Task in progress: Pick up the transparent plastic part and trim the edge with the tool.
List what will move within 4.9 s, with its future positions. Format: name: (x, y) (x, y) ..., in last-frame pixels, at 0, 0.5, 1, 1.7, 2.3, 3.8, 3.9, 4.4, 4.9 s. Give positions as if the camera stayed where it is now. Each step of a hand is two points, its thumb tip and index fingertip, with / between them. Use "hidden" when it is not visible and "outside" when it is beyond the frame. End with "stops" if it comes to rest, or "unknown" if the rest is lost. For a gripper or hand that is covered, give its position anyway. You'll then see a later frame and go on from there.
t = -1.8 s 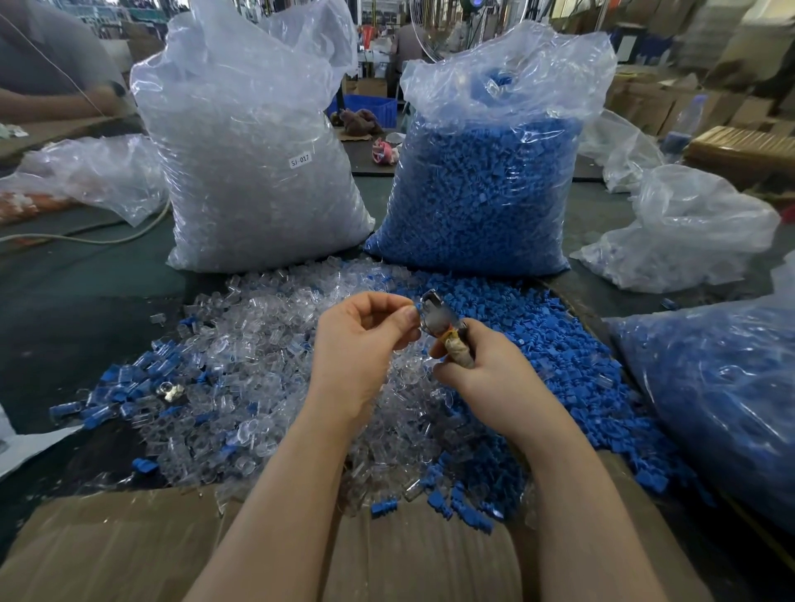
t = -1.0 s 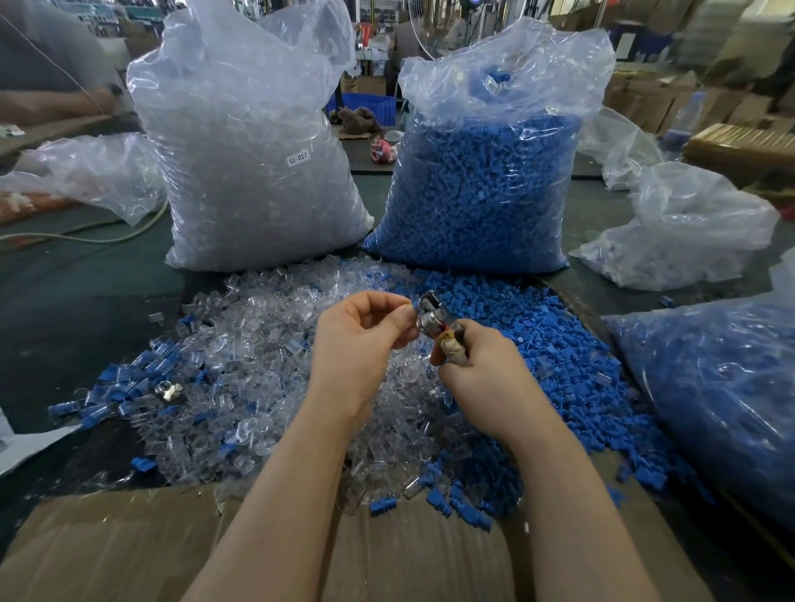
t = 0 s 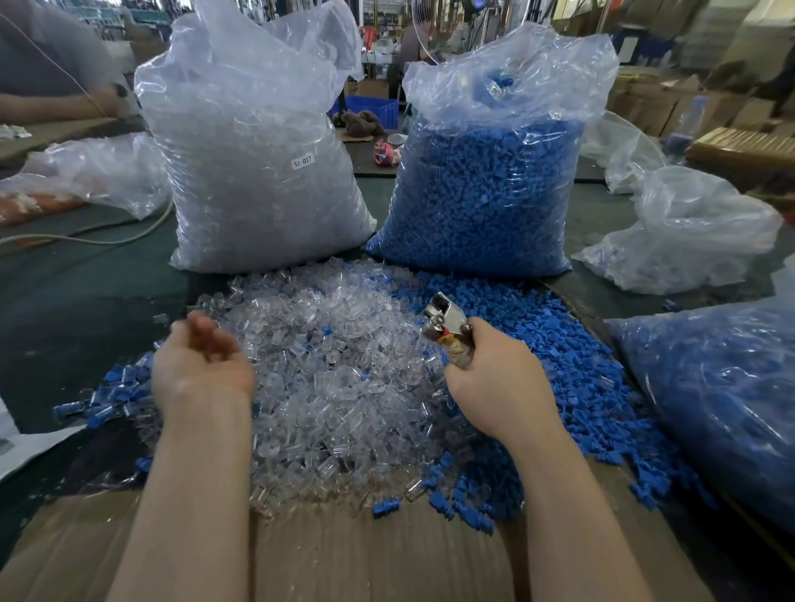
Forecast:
metal pliers with taped handle: (453, 335) (442, 337) (495, 315) (448, 335) (474, 321) (471, 299) (466, 301) (466, 296) (471, 288)
transparent plastic part: hidden hidden hidden hidden (419, 364) (408, 330) (412, 332) (418, 325) (430, 329)
left hand: (202, 315)/(201, 310) (445, 325)/(436, 337) (399, 316)/(387, 310) (404, 367)/(372, 313) (426, 369)/(430, 336) (404, 326)/(412, 330) (406, 331)/(417, 331) (414, 333)/(407, 321) (428, 328)/(422, 325)
right hand: (450, 358)/(461, 359) (436, 362)/(448, 345) (499, 350)/(524, 335) (454, 373)/(460, 375) (467, 357)/(465, 356) (446, 336)/(442, 338) (443, 335)/(439, 336) (441, 330)/(435, 330) (442, 318)/(445, 322)

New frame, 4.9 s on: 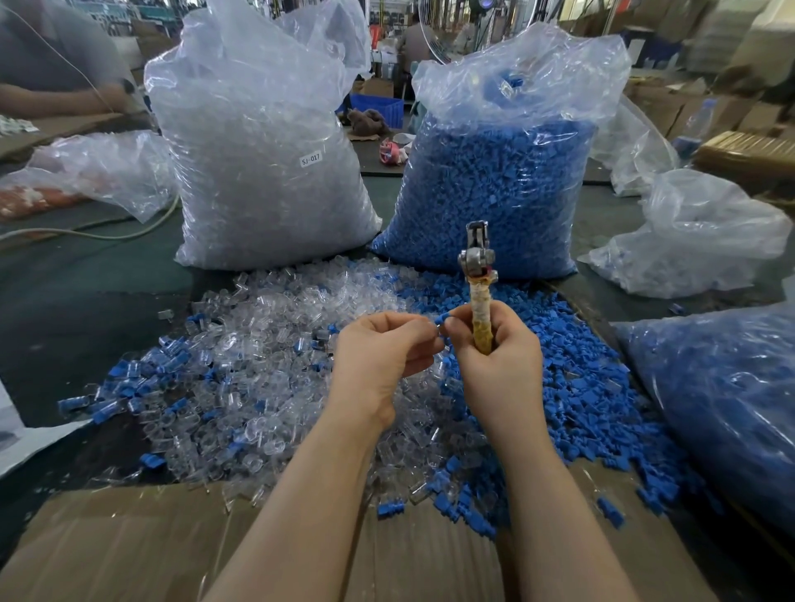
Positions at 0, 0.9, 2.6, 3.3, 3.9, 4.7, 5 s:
metal pliers with taped handle: (479, 288) (459, 292) (453, 322) (479, 338) (464, 350) (486, 313) (482, 322)
left hand: (435, 328)/(430, 325) (438, 322)/(434, 317) (296, 289)/(293, 288) (189, 320)/(195, 313) (381, 355)/(376, 346) (380, 350)/(379, 335) (438, 374)/(428, 356)
right hand: (449, 319)/(452, 323) (439, 326)/(448, 336) (451, 362)/(451, 358) (490, 368)/(499, 363) (479, 378)/(491, 370) (465, 339)/(481, 343) (469, 349)/(483, 354)

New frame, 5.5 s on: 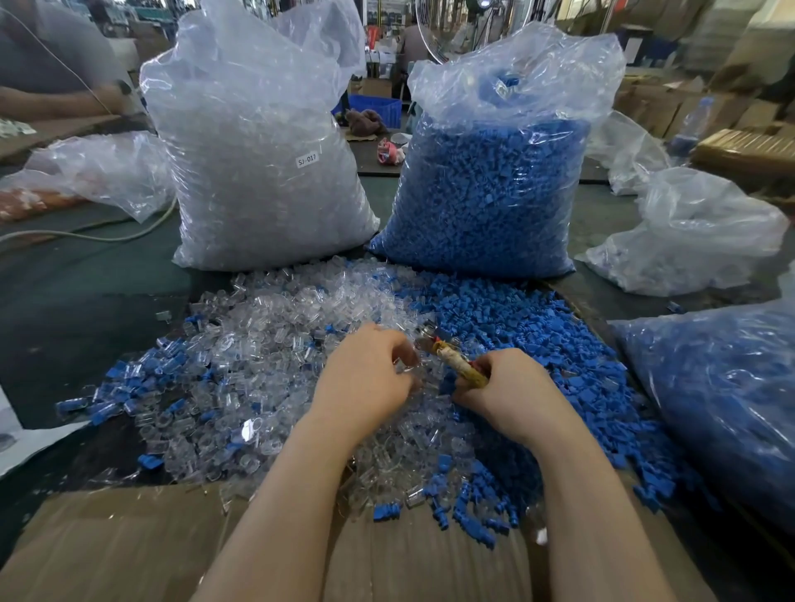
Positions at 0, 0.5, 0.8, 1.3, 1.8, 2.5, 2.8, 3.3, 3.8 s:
metal pliers with taped handle: (452, 355) (473, 308) (469, 304) (466, 295) (472, 294) (478, 292) (473, 291) (467, 294) (454, 327)
transparent plastic part: (405, 364) (416, 334) (422, 337) (430, 326) (436, 325) (446, 323) (443, 320) (443, 319) (415, 309)
small blue plastic insert: hidden hidden (441, 339) (437, 323) (440, 322) (448, 319) (446, 314) hidden hidden
left hand: (422, 371)/(421, 360) (418, 332)/(419, 327) (428, 340)/(427, 333) (426, 327)/(425, 327) (431, 328)/(427, 327) (442, 328)/(437, 323) (441, 326)/(439, 320) (436, 319)/(440, 318) (404, 304)/(407, 303)
right hand: (452, 390)/(464, 389) (455, 345)/(443, 337) (447, 340)/(441, 335) (437, 328)/(435, 323) (442, 319)/(448, 325) (450, 318)/(456, 326) (450, 322)/(452, 326) (442, 325)/(444, 333) (434, 370)/(438, 361)

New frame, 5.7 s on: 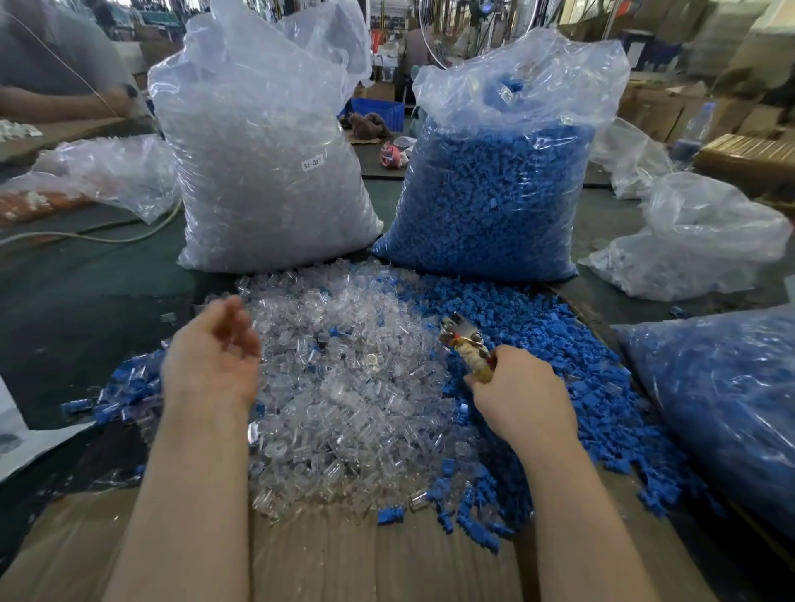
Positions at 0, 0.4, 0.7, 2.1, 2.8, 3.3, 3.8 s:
metal pliers with taped handle: (470, 348) (468, 352) (464, 339) (474, 300) stops
transparent plastic part: hidden hidden hidden (424, 328) (426, 326) (443, 324) (445, 323)
left hand: (225, 303)/(232, 298) (386, 357)/(372, 344) (372, 355)/(370, 348) (421, 333)/(420, 316) (429, 331)/(417, 324) (441, 328)/(445, 317) (446, 324)/(446, 314)
right hand: (471, 373)/(491, 376) (481, 379)/(488, 374) (470, 368)/(483, 362) (441, 328)/(450, 334) (441, 324)/(455, 334) (448, 322)/(462, 336) (449, 325)/(449, 335)

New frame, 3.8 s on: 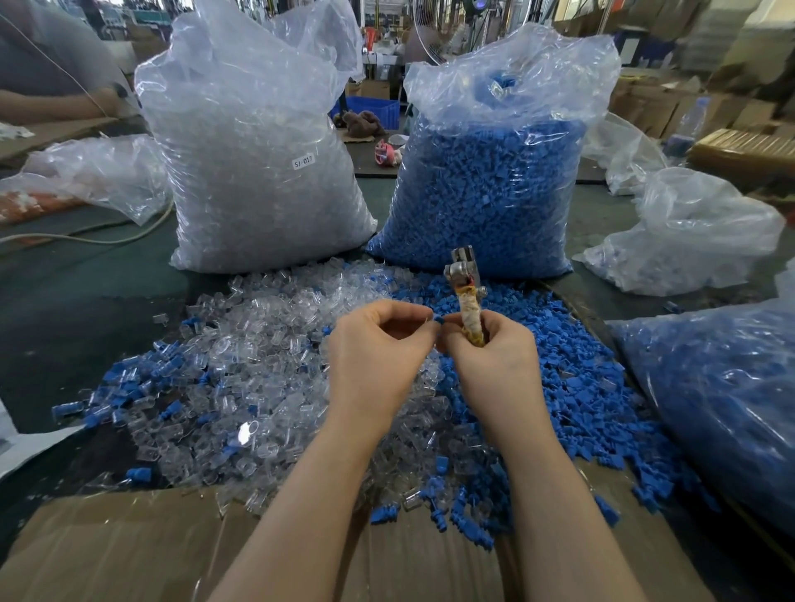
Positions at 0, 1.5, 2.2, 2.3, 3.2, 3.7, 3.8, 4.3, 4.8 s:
metal pliers with taped handle: (467, 295) (445, 335) (440, 334) (440, 333) (471, 347) (461, 354) (461, 353) (461, 356) (465, 313)
transparent plastic part: (437, 320) (410, 312) (408, 314) hidden hidden hidden hidden hidden hidden
left hand: (438, 322)/(438, 312) (405, 313)/(407, 308) (404, 315)/(407, 312) (387, 310)/(389, 304) (225, 302)/(219, 296) (380, 367)/(369, 340) (364, 365)/(371, 358) (361, 367)/(362, 357) (406, 338)/(422, 328)
right hand: (441, 323)/(441, 333) (433, 378)/(438, 372) (442, 373)/(440, 375) (443, 372)/(442, 372) (471, 367)/(485, 368) (468, 374)/(482, 372) (467, 373)/(483, 372) (470, 381)/(483, 382) (440, 341)/(451, 346)

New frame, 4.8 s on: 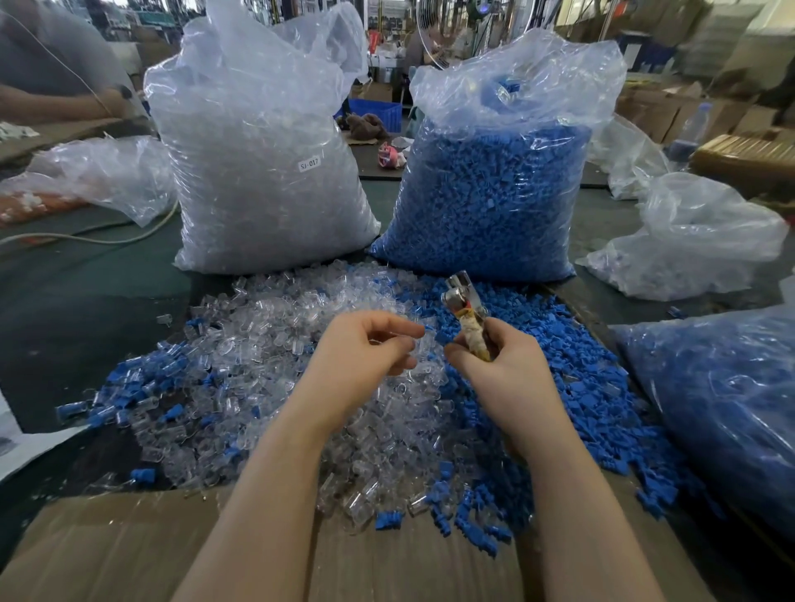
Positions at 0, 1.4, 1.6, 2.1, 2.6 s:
metal pliers with taped handle: (468, 317) (489, 298) (487, 298) (484, 297) (474, 297)
transparent plastic part: hidden (425, 325) (432, 324) (442, 327) (440, 321)
left hand: (409, 342)/(425, 332) (421, 325)/(422, 301) (427, 329)/(425, 314) (438, 329)/(435, 320) (440, 328)/(439, 319)
right hand: (443, 345)/(454, 350) (454, 320)/(458, 324) (450, 319)/(455, 323) (451, 315)/(458, 326) (447, 319)/(450, 326)

